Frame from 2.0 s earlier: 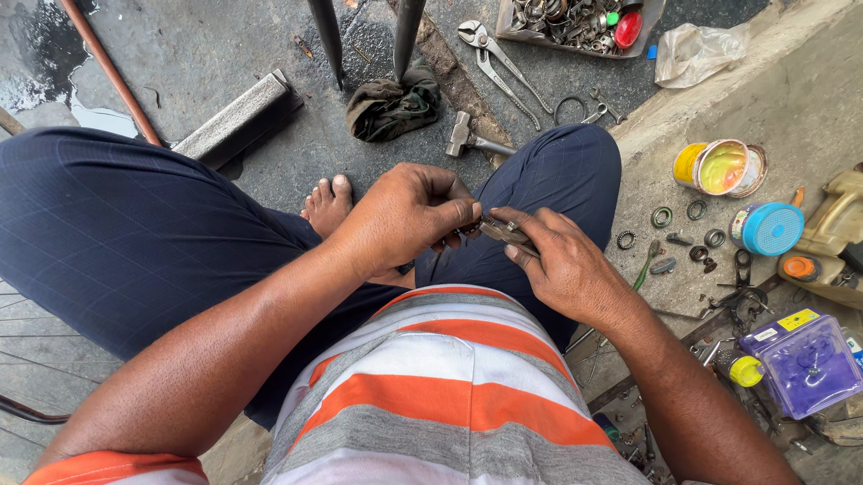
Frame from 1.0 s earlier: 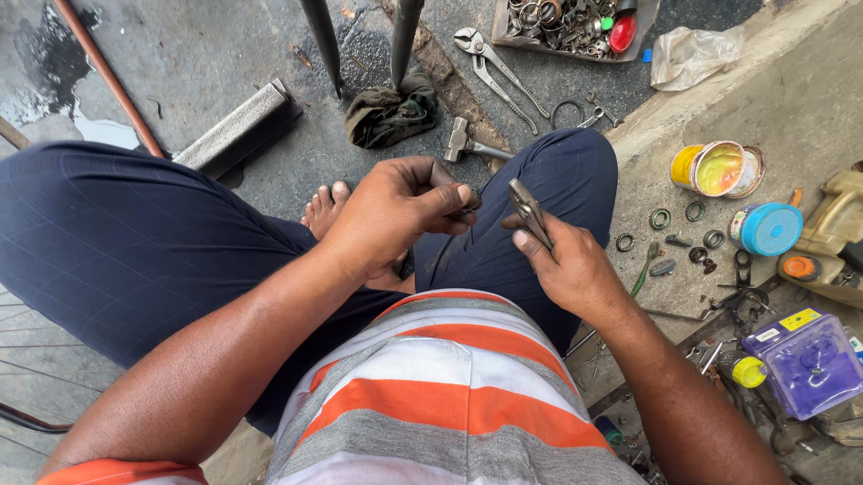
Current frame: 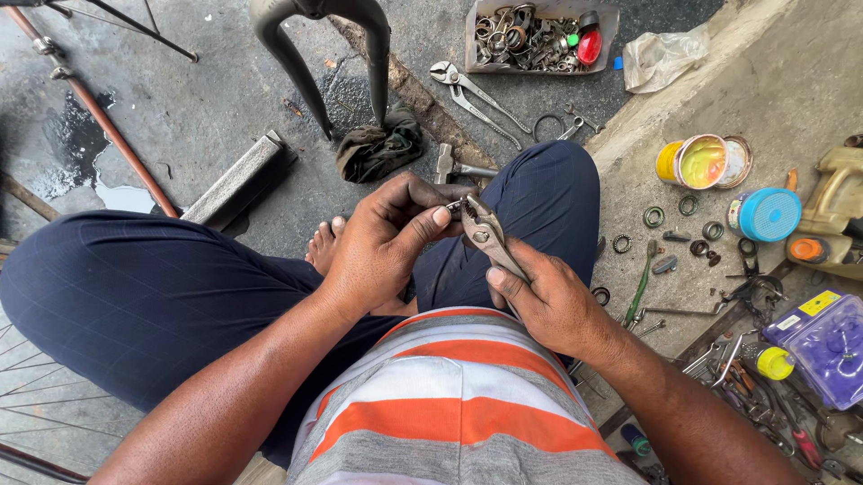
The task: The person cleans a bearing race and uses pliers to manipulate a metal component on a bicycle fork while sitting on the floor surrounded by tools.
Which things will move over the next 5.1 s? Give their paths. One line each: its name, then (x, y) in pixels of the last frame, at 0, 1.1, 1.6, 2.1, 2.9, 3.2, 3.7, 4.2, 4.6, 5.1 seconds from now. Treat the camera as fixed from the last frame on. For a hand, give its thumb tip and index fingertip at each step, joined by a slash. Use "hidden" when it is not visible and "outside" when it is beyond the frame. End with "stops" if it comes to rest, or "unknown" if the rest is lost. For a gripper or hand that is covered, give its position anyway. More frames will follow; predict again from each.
slip-joint pliers: (488, 240) (487, 238) (487, 237) (491, 236) (508, 210) (492, 238) (481, 243) (490, 246) stops
thin ball bearing retainer ring: (454, 207) (452, 202) (453, 202) (450, 203) (445, 220) (443, 223) (439, 231) (443, 238) stops
right hand: (491, 274)/(482, 248) (491, 272)/(480, 246) (489, 267)/(474, 251) (499, 270)/(486, 260) (514, 240)/(511, 216) (503, 263)/(491, 229) (487, 259)/(471, 221) (485, 255)/(488, 240) (487, 256)/(491, 240) (485, 258)/(484, 241)

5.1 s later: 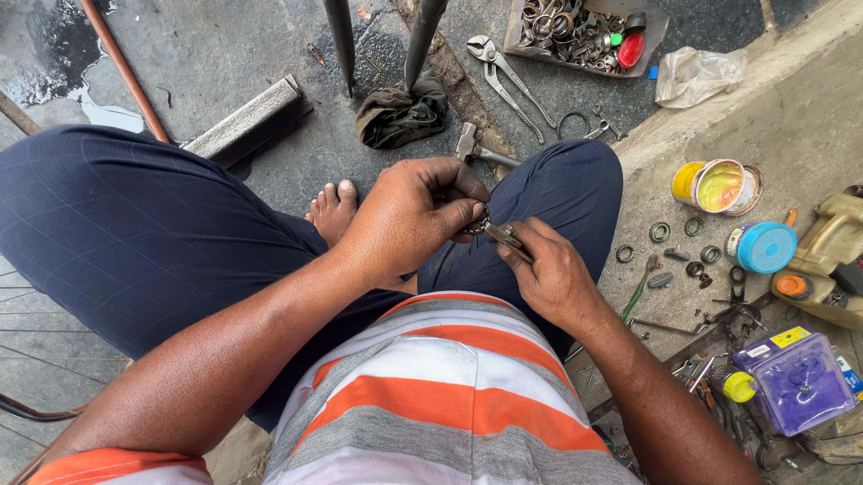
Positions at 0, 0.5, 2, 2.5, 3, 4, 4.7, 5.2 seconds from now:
slip-joint pliers: (506, 238) (503, 236) (500, 240) (500, 239) (531, 168) (539, 178) (519, 169) (515, 175)
thin ball bearing retainer ring: (476, 222) (474, 221) (468, 224) (467, 213) (472, 199) (494, 200) (481, 208) (481, 213)
left hand: (478, 208)/(483, 204) (477, 207)/(480, 203) (470, 212)/(478, 207) (469, 194)/(478, 187) (459, 201)/(467, 173) (476, 204)/(481, 200) stops
right hand: (500, 251)/(500, 234) (502, 251)/(502, 228) (498, 255)/(504, 234) (495, 255)/(495, 236) (488, 213)/(492, 207) (505, 203)/(507, 198) (492, 213)/(492, 191) (490, 217)/(490, 199)

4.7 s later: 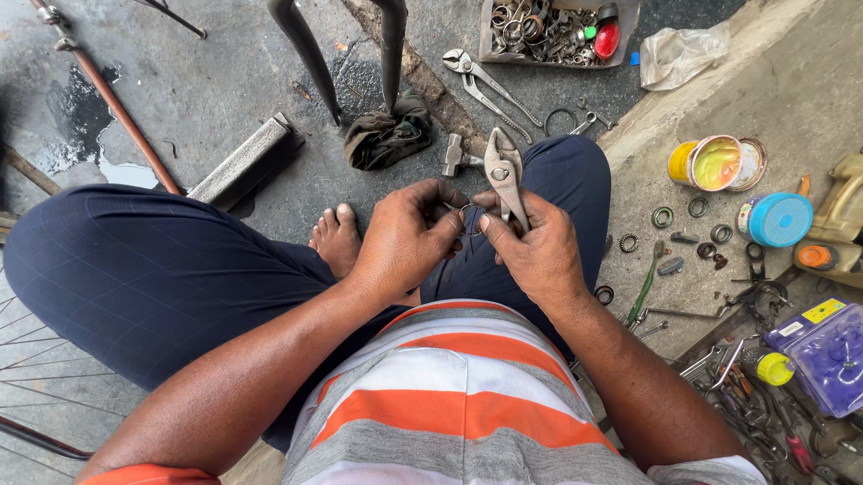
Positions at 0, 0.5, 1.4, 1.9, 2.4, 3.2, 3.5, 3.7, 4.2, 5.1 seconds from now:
slip-joint pliers: (503, 175) (500, 181) (516, 173) (518, 181) (520, 188) hidden hidden hidden hidden hidden
thin ball bearing retainer ring: (471, 218) (470, 224) (477, 227) (481, 235) (480, 237) (530, 245) (536, 253) (543, 246) (557, 239) (540, 242)
dark steel bearing cup: (604, 295) (604, 295) (604, 295) (604, 295) (604, 295) (578, 288) (585, 285) (616, 252) (576, 241) (549, 244)
left hand: (460, 215)/(461, 208) (460, 217)/(461, 208) (458, 214)/(471, 220) (461, 221)/(475, 230) (469, 227)/(480, 236) (520, 237)/(531, 224) (522, 242)/(539, 227) (528, 245)/(545, 225) (535, 240)/(550, 216) (536, 226)/(542, 233)
right hand: (482, 222)/(481, 200) (481, 226)/(480, 208) (489, 217)/(492, 209) (489, 220)/(497, 215) (501, 221)/(508, 213) (568, 300)/(583, 279) (571, 281)/(585, 267) (613, 259)/(623, 241) (559, 265)/(579, 254) (559, 254)/(558, 231)

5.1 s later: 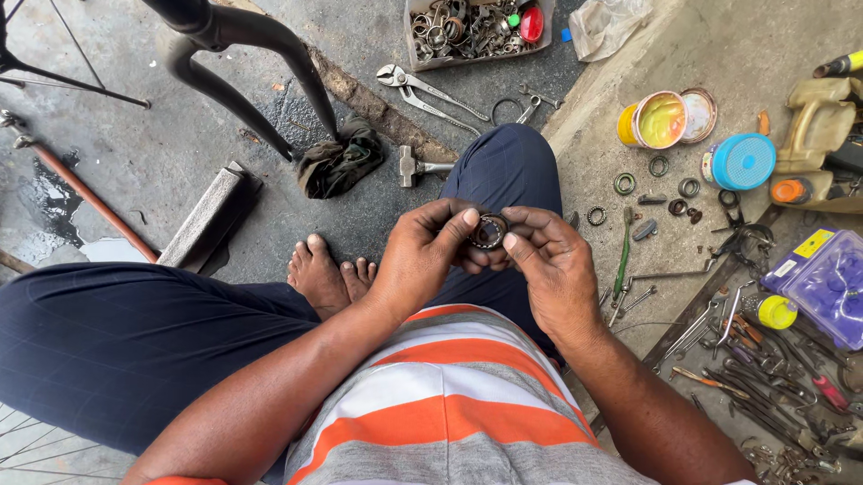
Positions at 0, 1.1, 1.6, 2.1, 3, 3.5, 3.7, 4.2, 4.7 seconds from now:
left hand: (475, 216)/(486, 223) (478, 230)/(490, 222) (474, 227)/(486, 221) (482, 242)/(490, 219) (486, 248)/(488, 219) (487, 249)/(485, 241) (488, 252)/(485, 240) stops
right hand: (510, 240)/(505, 217) (515, 232)/(509, 223) (502, 248)/(499, 224) (493, 260)/(499, 219) (510, 229)/(502, 223) (502, 235)/(501, 215) stops

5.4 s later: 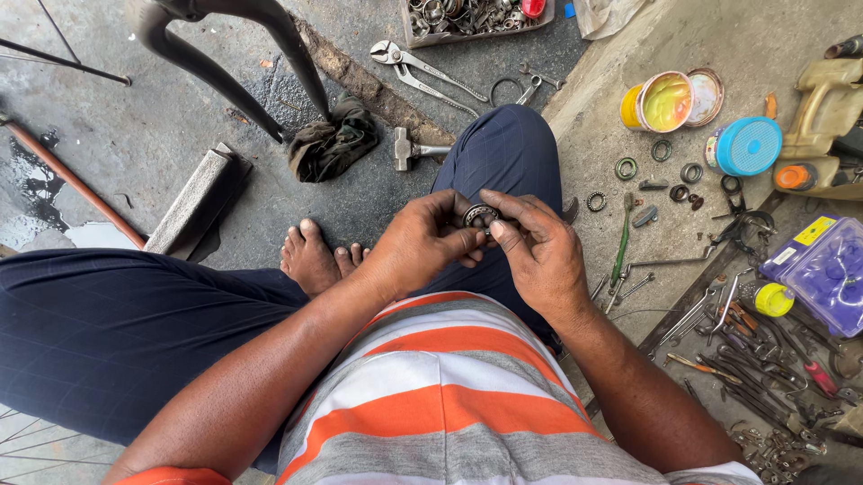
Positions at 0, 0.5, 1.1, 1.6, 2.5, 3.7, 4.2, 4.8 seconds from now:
thin ball bearing retainer ring: (481, 220) (482, 216) (480, 218) (477, 219) hidden (379, 153) (412, 157) (400, 160)
dark steel bearing cup: (481, 220) (482, 216) (480, 218) (477, 219) (447, 176) (379, 153) (410, 157) (400, 160)
left hand: (481, 233)/(480, 225) (481, 229)/(480, 221) (479, 228)/(478, 227) (477, 221)/(483, 217) (434, 164)/(439, 172) (373, 160)/(376, 131) (387, 158)/(405, 133) (386, 161)/(402, 137)
right hand: (494, 225)/(488, 196) (499, 215)/(495, 192) (493, 218)/(501, 210) (492, 219)/(499, 215) (486, 147)/(489, 132) outside (417, 145)/(421, 133) (414, 159)/(406, 134)

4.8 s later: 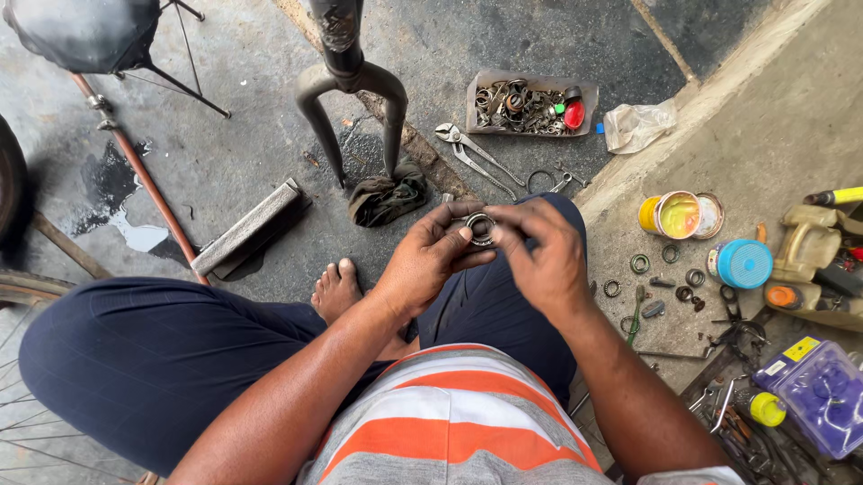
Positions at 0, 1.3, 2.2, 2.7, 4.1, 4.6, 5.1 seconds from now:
thin ball bearing retainer ring: (480, 229) (483, 232) (488, 238) (489, 238) (488, 248) (488, 250) (485, 257)
dark steel bearing cup: (480, 229) (483, 232) (488, 238) (489, 238) (488, 248) (488, 250) (485, 257)
left hand: (467, 227)/(480, 210) (469, 232)/(487, 211) (471, 238)/(492, 219) (472, 239)/(492, 218) (474, 240)/(492, 236) (473, 242)/(491, 238) (476, 249)/(490, 247)
right hand: (495, 232)/(494, 210) (484, 254)/(494, 215) (485, 259)/(503, 227) (491, 256)/(499, 225) (483, 267)/(493, 229) (485, 270)/(496, 231) (483, 272)/(490, 243)

